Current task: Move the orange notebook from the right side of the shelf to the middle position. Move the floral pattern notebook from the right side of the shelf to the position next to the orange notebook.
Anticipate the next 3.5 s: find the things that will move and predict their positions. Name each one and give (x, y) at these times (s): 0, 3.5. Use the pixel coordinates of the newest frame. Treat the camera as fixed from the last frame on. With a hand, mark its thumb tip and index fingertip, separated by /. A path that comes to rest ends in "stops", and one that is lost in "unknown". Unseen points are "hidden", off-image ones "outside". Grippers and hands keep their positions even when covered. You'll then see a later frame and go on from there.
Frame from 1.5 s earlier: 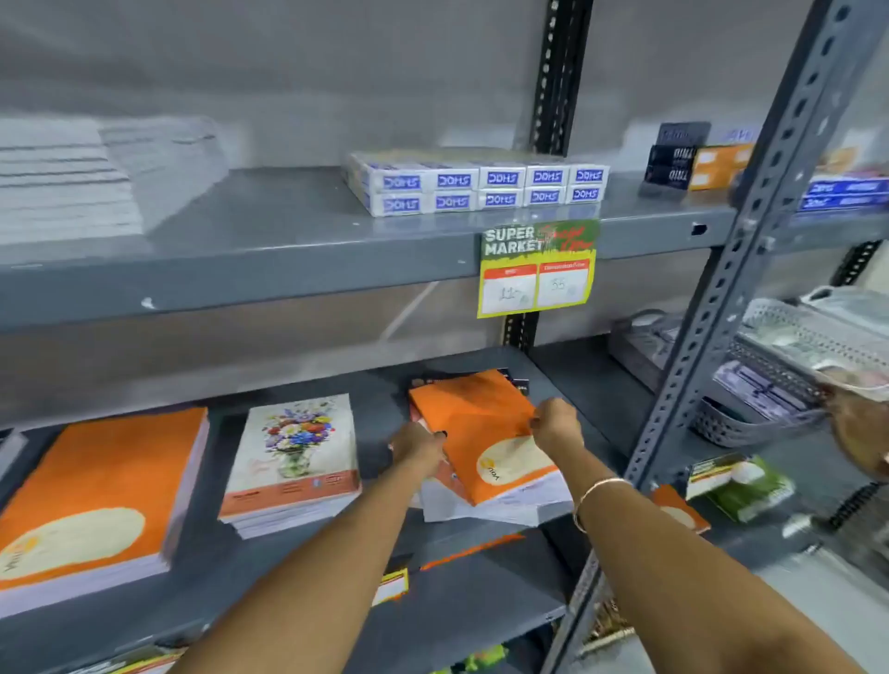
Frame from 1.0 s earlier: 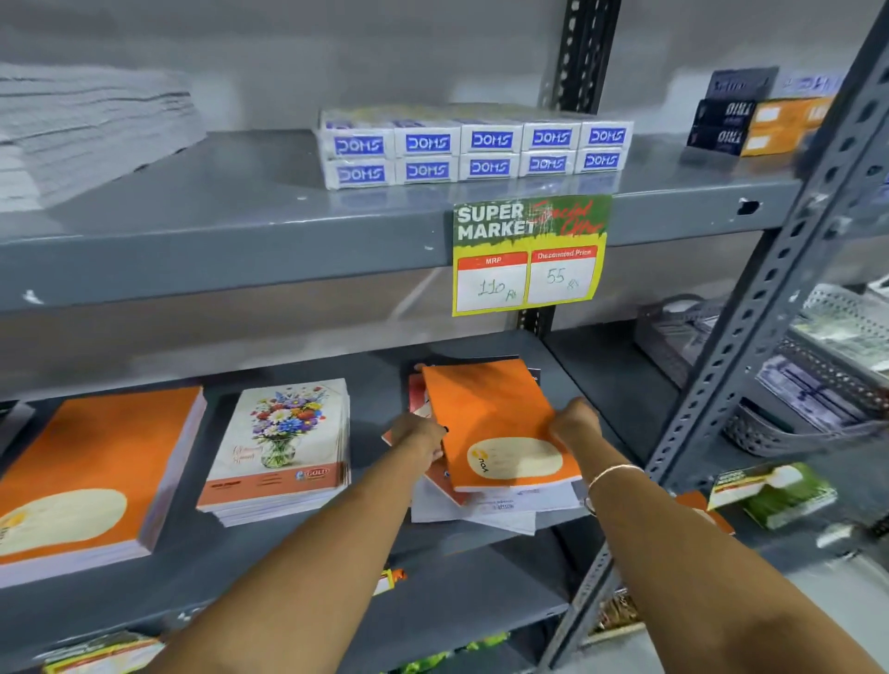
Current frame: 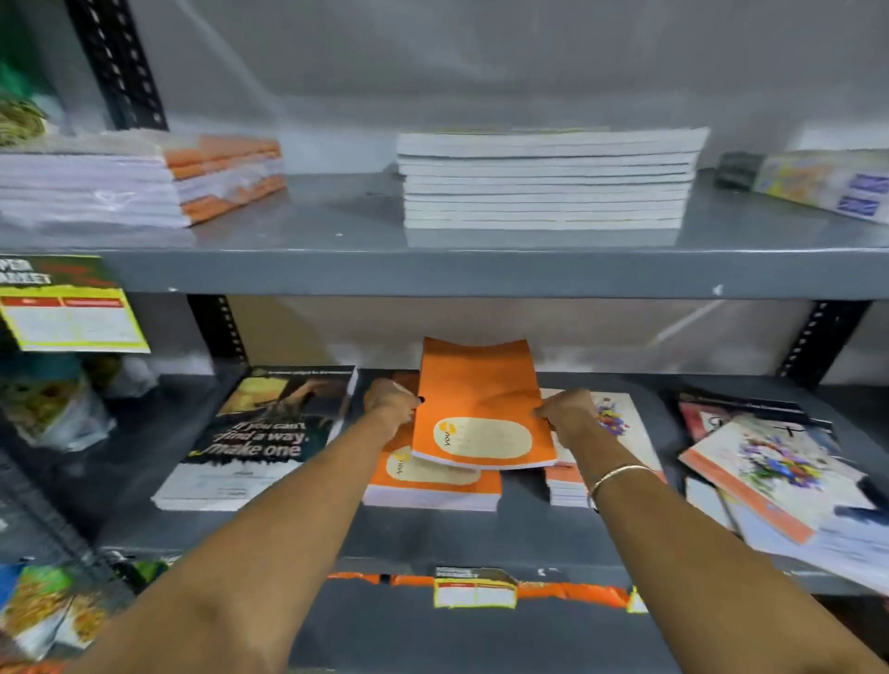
orange notebook: (481, 403) (435, 444)
floral pattern notebook: (771, 470) (592, 434)
"Present is a gift, open it" notebook: (822, 523) (828, 468)
left hand: (418, 404)/(413, 407) (589, 398)/(571, 408)
right hand: (528, 407)/(542, 412) (690, 412)/(695, 407)

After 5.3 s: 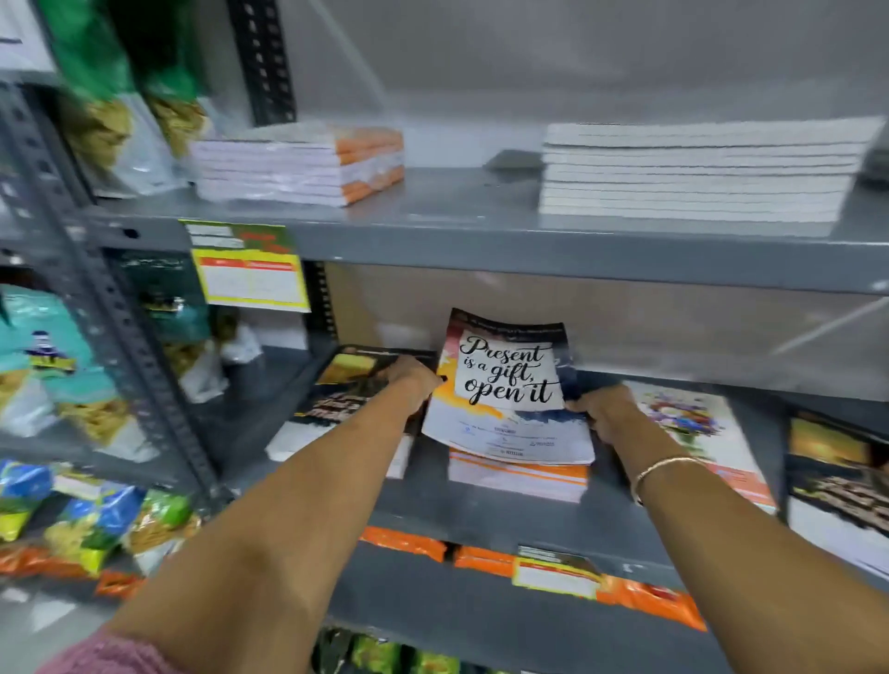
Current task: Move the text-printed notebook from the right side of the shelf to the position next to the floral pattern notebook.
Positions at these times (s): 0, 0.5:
"Present is a gift, open it" notebook: (508, 389) (372, 401)
left hand: (447, 374)/(423, 375) (312, 399)/(297, 404)
right hand: (566, 406)/(577, 398) (421, 409)/(445, 405)

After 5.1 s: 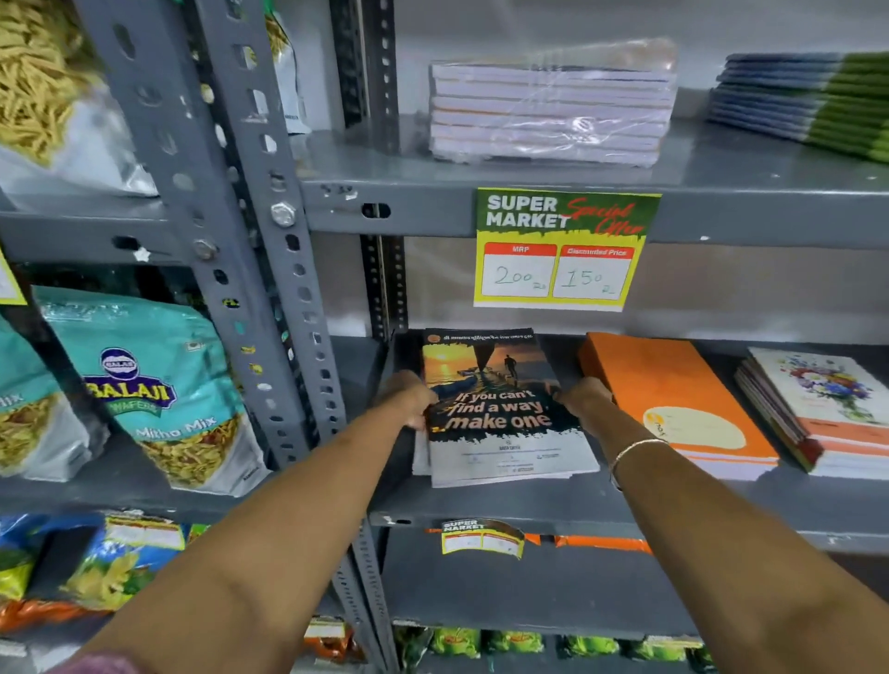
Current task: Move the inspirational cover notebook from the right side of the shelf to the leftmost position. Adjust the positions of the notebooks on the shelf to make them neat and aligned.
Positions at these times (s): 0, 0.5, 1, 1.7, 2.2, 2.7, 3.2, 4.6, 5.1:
left hand: (439, 402)/(440, 408) (429, 379)/(437, 389) (430, 372)/(437, 385) (419, 364)/(433, 388) (421, 365)/(438, 395) (406, 366)/(426, 387) (408, 352)/(428, 373) (626, 355)/(632, 382) (622, 358)/(640, 387)
right hand: (555, 389)/(569, 395) (547, 382)/(552, 388) (536, 382)/(543, 389) (555, 362)/(537, 390) (551, 364)/(537, 399) (564, 370)/(547, 401) (562, 359)/(544, 390) (765, 361)/(747, 391) (775, 367)/(751, 396)

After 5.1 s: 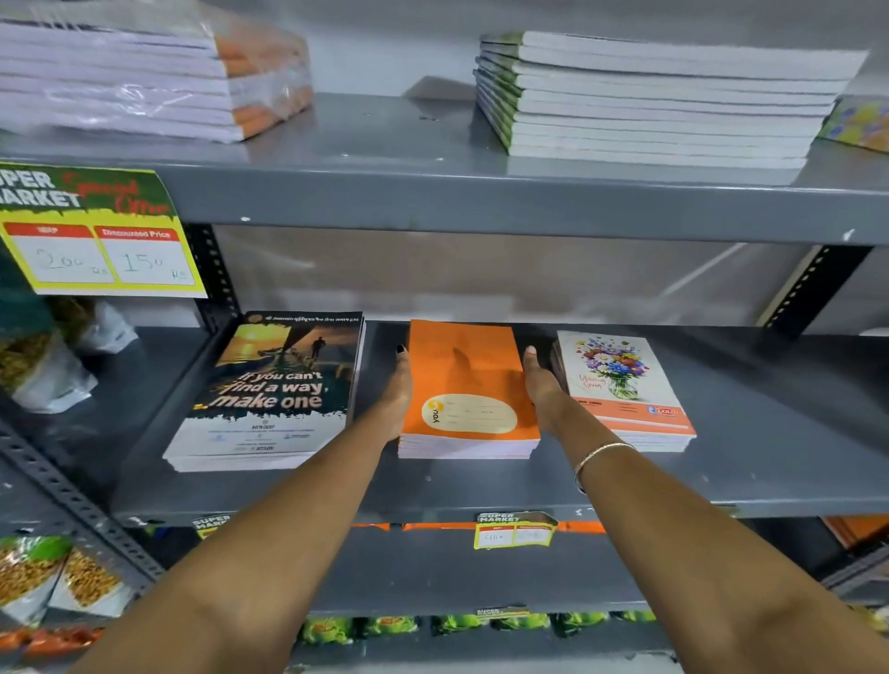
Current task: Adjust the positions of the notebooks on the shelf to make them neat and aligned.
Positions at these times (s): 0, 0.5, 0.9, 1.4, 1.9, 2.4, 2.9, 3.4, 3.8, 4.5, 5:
orange notebook: (467, 379) (470, 379) (469, 379) (469, 379) (469, 379) (468, 380) (439, 379) stops
left hand: (400, 343)/(436, 371) (394, 359)/(433, 380) (394, 362)/(433, 383) (391, 371)/(427, 389) (394, 377)/(429, 394) (394, 375)/(429, 393) (508, 325)/(485, 315) (598, 359)/(601, 381) (594, 365)/(609, 381) (582, 367)/(598, 383) (580, 366)/(599, 381)
right hand: (534, 349)/(530, 377) (534, 352)/(525, 384) (530, 355)/(519, 385) (534, 368)/(529, 397) (533, 367)/(519, 395) (535, 369)/(519, 396) (638, 315)/(618, 345) (688, 351)/(648, 375) (688, 358)/(660, 383) (693, 358)/(644, 382) (687, 355)/(639, 380)

